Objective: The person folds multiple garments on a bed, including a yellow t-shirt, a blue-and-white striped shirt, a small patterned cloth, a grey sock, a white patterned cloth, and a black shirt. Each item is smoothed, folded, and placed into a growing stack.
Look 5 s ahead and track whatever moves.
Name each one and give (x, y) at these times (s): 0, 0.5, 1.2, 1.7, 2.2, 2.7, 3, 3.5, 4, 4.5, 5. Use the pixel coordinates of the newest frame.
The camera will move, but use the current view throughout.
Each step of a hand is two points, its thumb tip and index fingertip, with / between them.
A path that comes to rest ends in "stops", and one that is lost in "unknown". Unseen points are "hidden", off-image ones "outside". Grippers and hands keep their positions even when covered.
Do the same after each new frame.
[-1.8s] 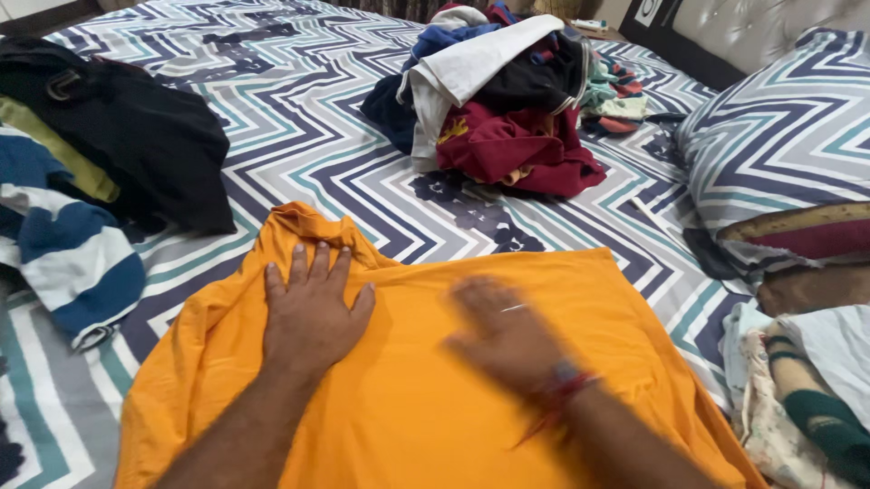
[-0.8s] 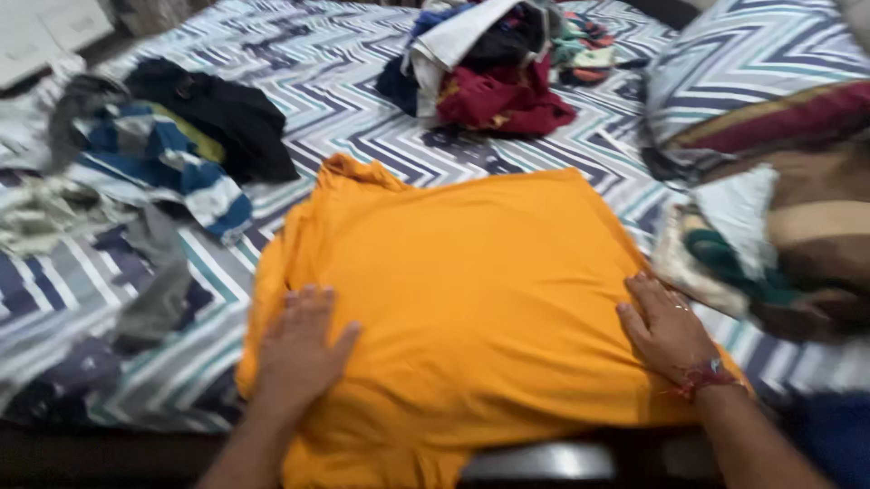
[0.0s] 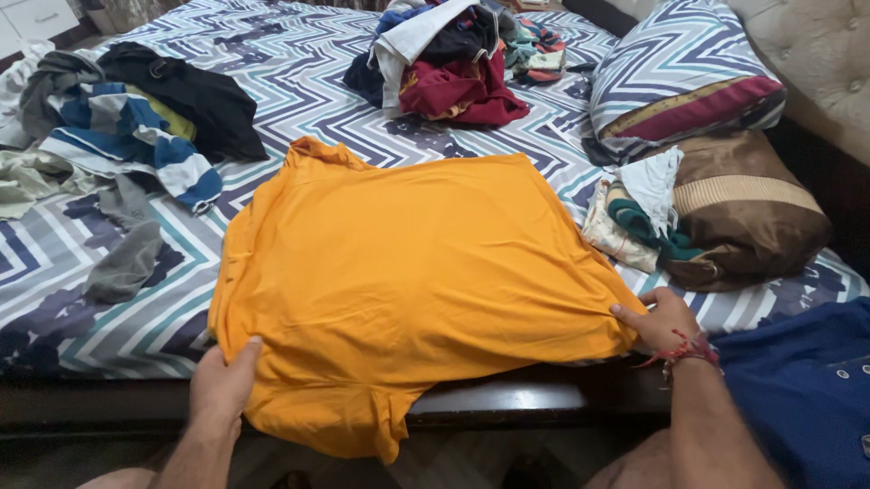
yellow t-shirt: (408, 278) (406, 271) (404, 272) (403, 272) (406, 273) (415, 277) (409, 249) (416, 253) stops
left hand: (256, 338)/(250, 349) (276, 357)/(274, 360) (308, 411)/(315, 408) (256, 413)/(263, 390) (305, 429)/(307, 420) (282, 373)/(296, 346) (255, 264)/(264, 250) (275, 245)/(273, 234) (287, 259)/(276, 250) (299, 172)/(251, 157) (301, 123)/(305, 131)
right hand: (614, 307)/(645, 304) (632, 294)/(643, 298) (639, 299)/(640, 313) (648, 297)/(650, 305) (658, 305)/(659, 312) (666, 283)/(661, 287) (631, 220)/(632, 222) (583, 206)/(603, 211) (513, 234)/(522, 224) (507, 197)/(492, 153) (511, 197)/(514, 167)

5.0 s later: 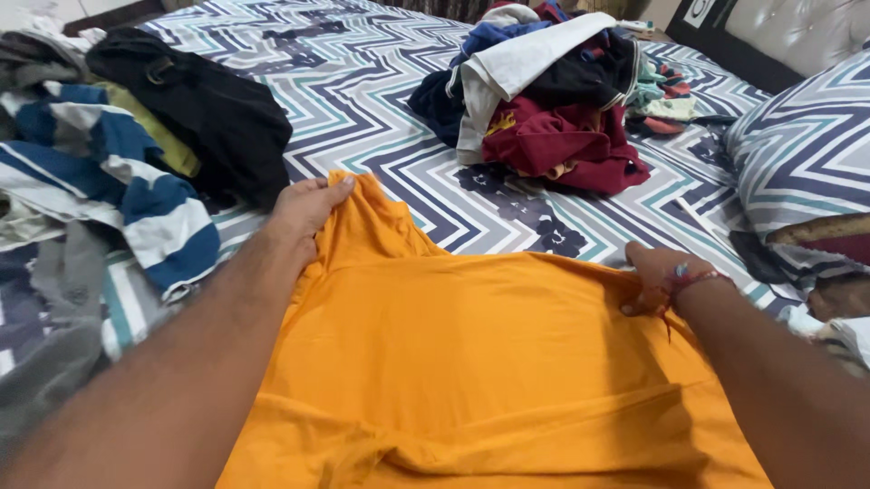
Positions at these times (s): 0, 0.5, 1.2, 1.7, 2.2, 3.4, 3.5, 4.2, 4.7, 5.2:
yellow t-shirt: (476, 374) (476, 423) (535, 431) (510, 436) (465, 453) (573, 471) (578, 455) (555, 458) (571, 461) (579, 468)
left hand: (351, 178)/(355, 186) (242, 278)/(239, 256) (274, 416)/(255, 357) (212, 440)/(163, 418) (135, 375)/(156, 367) outside/(480, 425) outside/(474, 413) outside outside outside
right hand: (628, 311)/(633, 263) (702, 325)/(695, 315) (375, 438)/(385, 408) (327, 417)/(323, 397) (306, 393)/(309, 373) (805, 417)/(662, 360) (810, 405)/(668, 355) (663, 475)/(659, 451) (732, 434)/(726, 437) (749, 416)/(757, 411)

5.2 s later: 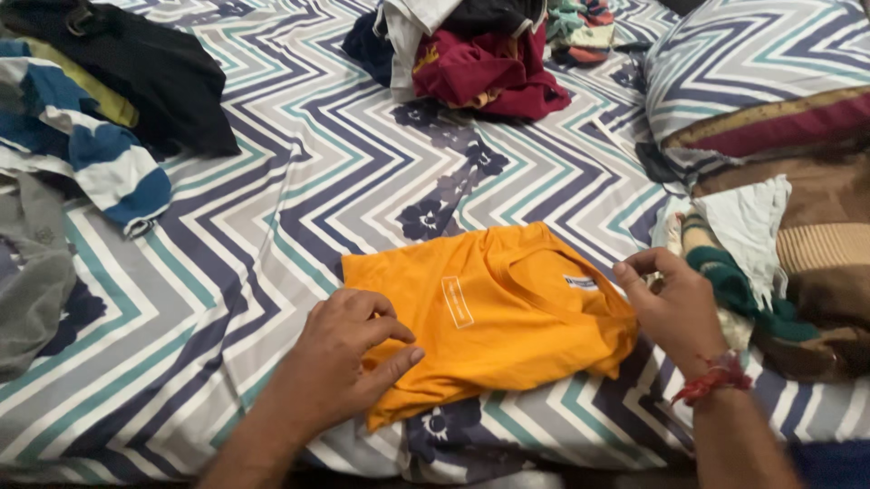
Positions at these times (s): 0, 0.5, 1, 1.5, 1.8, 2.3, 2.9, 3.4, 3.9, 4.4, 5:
yellow t-shirt: (489, 319) (478, 325) (478, 325) (472, 325) (490, 322) outside outside outside hidden hidden hidden
left hand: (415, 361)/(404, 343) (410, 335)/(386, 279) (372, 325)/(313, 296) (407, 315)/(399, 294) (413, 309)/(402, 267) outside/(796, 381) outside outside unknown
right hand: (618, 272)/(627, 270) (545, 259)/(545, 242) (586, 262)/(625, 274) (519, 299)/(523, 284) (552, 277)/(578, 235) outside unknown

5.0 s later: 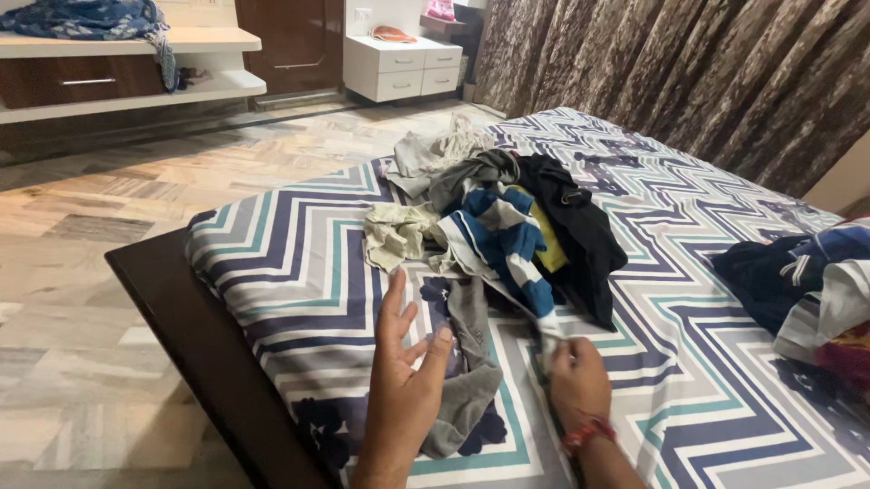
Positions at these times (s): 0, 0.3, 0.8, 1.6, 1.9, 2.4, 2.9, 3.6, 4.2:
blue-and-white striped shirt: (503, 247) (539, 301) (660, 404) outside outside outside stops
grey sock: (465, 405) (465, 405) hidden hidden hidden hidden hidden hidden (674, 380)
left hand: (447, 330)/(402, 271) (471, 349)/(425, 277) outside/(737, 464) outside outside outside outside outside outside
right hand: (563, 342)/(563, 348) (655, 410)/(639, 403) outside unknown

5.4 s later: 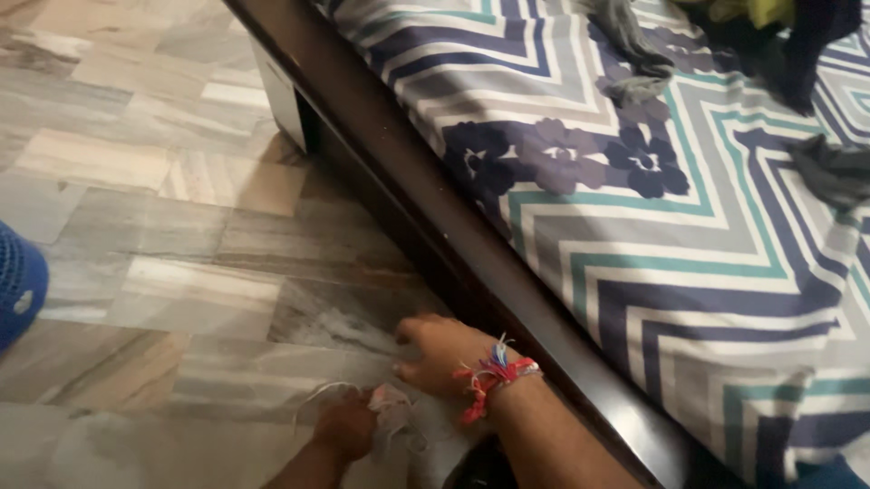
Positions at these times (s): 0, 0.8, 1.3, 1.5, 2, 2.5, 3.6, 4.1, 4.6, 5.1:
small blue-and-pink patterned cloth with strings: (391, 412) hidden outside outside outside outside outside outside outside outside

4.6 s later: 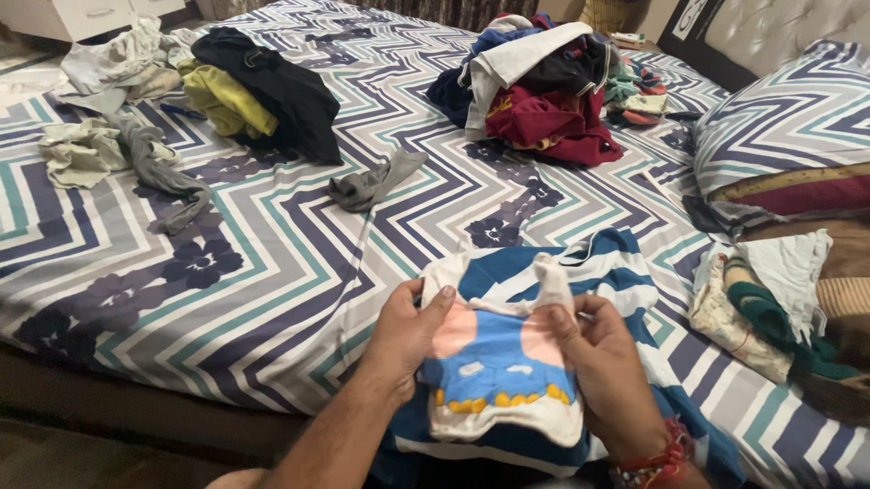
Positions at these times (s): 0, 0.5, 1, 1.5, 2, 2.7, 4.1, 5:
small blue-and-pink patterned cloth with strings: (499, 356) (528, 348) (546, 361) (579, 417) (511, 342) (507, 325) (536, 369) (493, 315)
left hand: (452, 283)/(441, 283) (451, 280)/(451, 266) (493, 330)/(445, 257) (539, 403)/(549, 372) (489, 314)/(486, 335) (480, 311)/(445, 289) (509, 387)/(524, 363) (477, 311)/(489, 309)
right hand: (561, 311)/(559, 307) (606, 296)/(617, 293) (605, 306)/(601, 281) (590, 322)/(555, 297) (568, 313)/(575, 271) (546, 325)/(557, 276) (584, 317)/(589, 304) (515, 353)/(507, 335)

